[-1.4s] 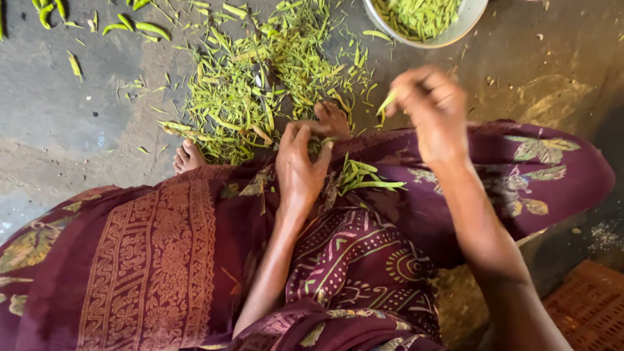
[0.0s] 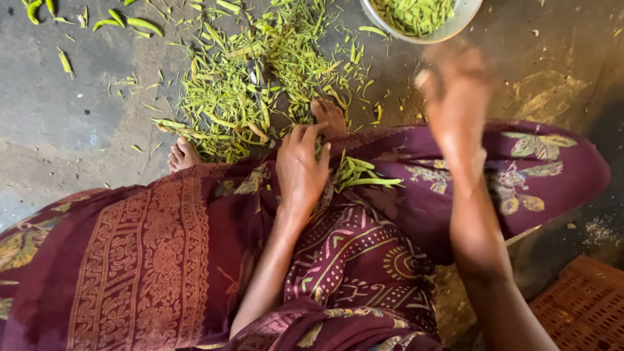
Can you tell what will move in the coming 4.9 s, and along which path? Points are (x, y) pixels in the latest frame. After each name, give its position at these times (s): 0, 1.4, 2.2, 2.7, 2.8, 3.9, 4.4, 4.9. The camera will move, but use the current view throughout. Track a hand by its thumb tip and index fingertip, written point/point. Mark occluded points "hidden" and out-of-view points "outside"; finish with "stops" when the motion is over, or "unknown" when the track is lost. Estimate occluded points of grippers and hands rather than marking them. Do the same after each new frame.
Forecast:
green bean pod: hidden (370, 152) (345, 137) (350, 127) (349, 127) (349, 140) hidden hidden
left hand: (328, 147)/(324, 131) (351, 156)/(357, 150) (337, 140)/(338, 144) (337, 140)/(336, 124) (337, 140)/(337, 125) (346, 149)/(355, 151) (336, 173)/(323, 156) (318, 173)/(324, 170)
right hand: (418, 88)/(418, 76) (377, 155)/(372, 145) (376, 120)/(374, 117) (362, 119)/(362, 115) (362, 119)/(363, 115) (366, 118)/(364, 114) (381, 148)/(379, 136) (354, 173)/(342, 168)

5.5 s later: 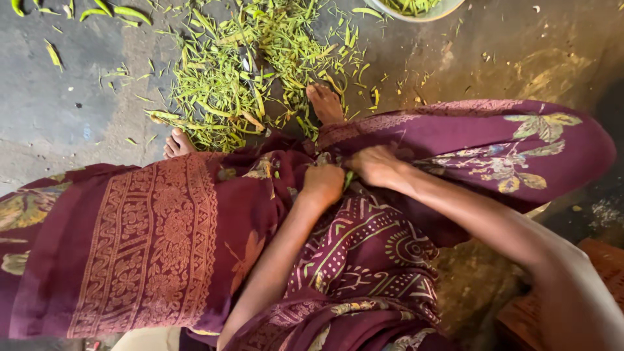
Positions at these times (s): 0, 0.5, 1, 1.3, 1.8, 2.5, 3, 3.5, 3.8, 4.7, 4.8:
bunch of green beans and chillies: (349, 177) (366, 119) (330, 121) (310, 131) (300, 131) (299, 145) (290, 144) (275, 139) (269, 136) (291, 150) (311, 160)
green chilli: hidden hidden hidden hidden hidden (367, 104) (315, 62) hidden hidden hidden hidden
left hand: (338, 182)/(335, 181) (327, 146)/(330, 135) (303, 106)/(329, 99) (287, 103)/(316, 102) (289, 100)/(301, 98) (304, 103)/(316, 105) (278, 98)/(289, 94) (262, 97)/(269, 92) (262, 92)/(265, 85) (307, 127)/(317, 120) (322, 128)/(331, 117)
right hand: (362, 170)/(350, 166) (369, 135)/(357, 121) (324, 135)/(325, 112) (336, 146)/(333, 125) (356, 164)/(344, 159) (366, 117)/(358, 108) (357, 74)/(344, 66) (345, 111)/(350, 108) (329, 96)/(339, 93) (397, 135)/(389, 121) (398, 147)/(391, 132)

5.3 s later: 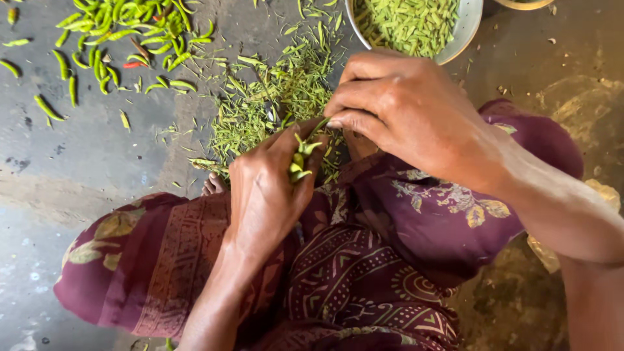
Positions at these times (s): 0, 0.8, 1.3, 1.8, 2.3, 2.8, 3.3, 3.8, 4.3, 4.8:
bunch of green beans and chillies: (300, 160) (281, 164) (300, 172) (271, 159) (331, 162) (312, 159) (309, 156) (298, 155) (274, 156) (266, 155)
green bean pod: (321, 126) (343, 115) (318, 140) (310, 135) hidden hidden hidden hidden hidden hidden
green bean pod: hidden hidden hidden hidden hidden (318, 146) (316, 142) (320, 125) (313, 133) (308, 139)
left hand: (314, 144)/(311, 126) (312, 151)/(316, 141) (309, 156)/(308, 141) (305, 142)/(318, 160) (369, 166)/(377, 137) (348, 152)/(346, 155) (333, 152)/(328, 132) (322, 147)/(323, 123) (304, 139)/(304, 127) (300, 146)/(304, 148)
right hand: (336, 127)/(334, 113) (349, 104)/(348, 93) (320, 133)/(323, 121) (311, 144)/(308, 128) (447, 27)/(464, 7) (326, 139)/(323, 132) (317, 128)/(318, 123) (331, 101)/(327, 102) (324, 135)/(321, 123) (305, 129)/(307, 119)

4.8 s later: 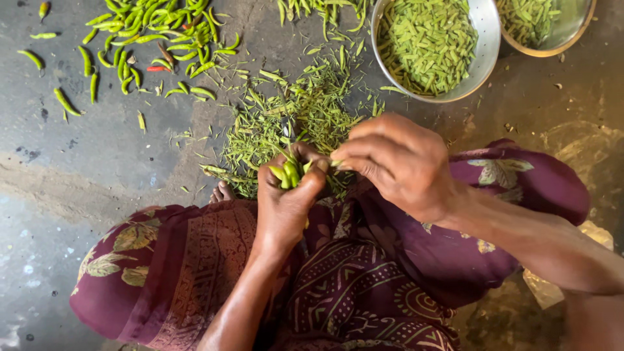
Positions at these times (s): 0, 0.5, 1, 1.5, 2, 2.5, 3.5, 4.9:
bunch of green beans and chillies: (289, 174) (320, 181) (318, 184) (325, 178) (334, 188) (299, 174) (325, 186) (318, 188)
green bean pod: (335, 163) (358, 134) (346, 152) (362, 147) (349, 164) (334, 151) (372, 119) hidden
left hand: (323, 167)/(327, 170) (341, 168)/(328, 133) (329, 169)/(333, 151) (348, 169)/(350, 162) (330, 191)/(334, 160) (327, 159)/(329, 164) (345, 171)/(342, 136) (299, 138)/(374, 155)
right hand: (339, 155)/(341, 145) (381, 116)/(382, 110) (354, 157)/(353, 144) (404, 116)/(396, 117) (362, 166)/(347, 155) (343, 146)/(344, 137) (366, 134)/(361, 126) (434, 95)/(439, 70)

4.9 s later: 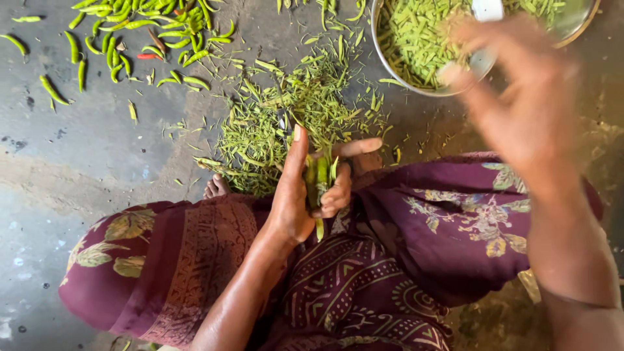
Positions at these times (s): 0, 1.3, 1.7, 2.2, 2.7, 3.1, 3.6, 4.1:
bunch of green beans and chillies: (320, 179) (302, 163) (321, 171) (352, 172) (325, 180) (315, 174) (312, 175) (311, 168)
green bean pod: hidden (343, 145) (344, 133) (500, 64) (362, 125) (353, 130) (350, 145) (349, 141)
left hand: (299, 127)/(378, 145) (333, 148)/(334, 147) (334, 157)/(330, 148) (360, 167)/(359, 147) (345, 156)/(344, 127) (327, 155)/(326, 140) (335, 158)/(333, 152) (337, 157)/(336, 149)
right hand: (443, 81)/(449, 53) (354, 152)/(349, 143) (355, 145)/(356, 137) (475, 41)/(476, 46) (378, 117)/(380, 108) (370, 121)/(374, 89) (412, 105)/(415, 104) (365, 151)/(354, 132)

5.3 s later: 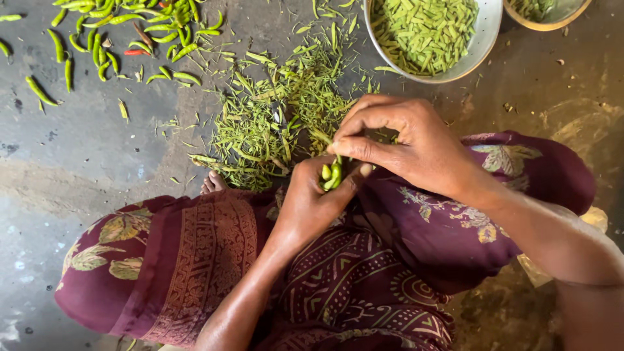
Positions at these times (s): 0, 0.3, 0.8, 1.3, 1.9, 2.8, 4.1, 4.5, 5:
bunch of green beans and chillies: (331, 175) (305, 170) (275, 145) (274, 142) (289, 155) (299, 161) hidden hidden hidden
long green bean pod: hidden hidden (303, 181) (356, 142) (368, 107) (339, 157) (352, 146) (372, 136) (376, 133)
left hand: (367, 172)/(356, 180) (316, 135)/(355, 128) (239, 115)/(283, 87) (238, 121)/(264, 92) (318, 138)/(322, 125) (333, 155)/(331, 160) (336, 163)/(344, 166) (358, 171)/(360, 160) (374, 155)/(379, 173)
right hand: (345, 145)/(340, 143) (372, 112)/(368, 104) (322, 192)/(330, 166) (408, 128)/(410, 118) (432, 89)/(430, 82) (346, 134)/(346, 131) (391, 120)/(395, 135) (406, 84)/(389, 110) (421, 64)/(398, 94)

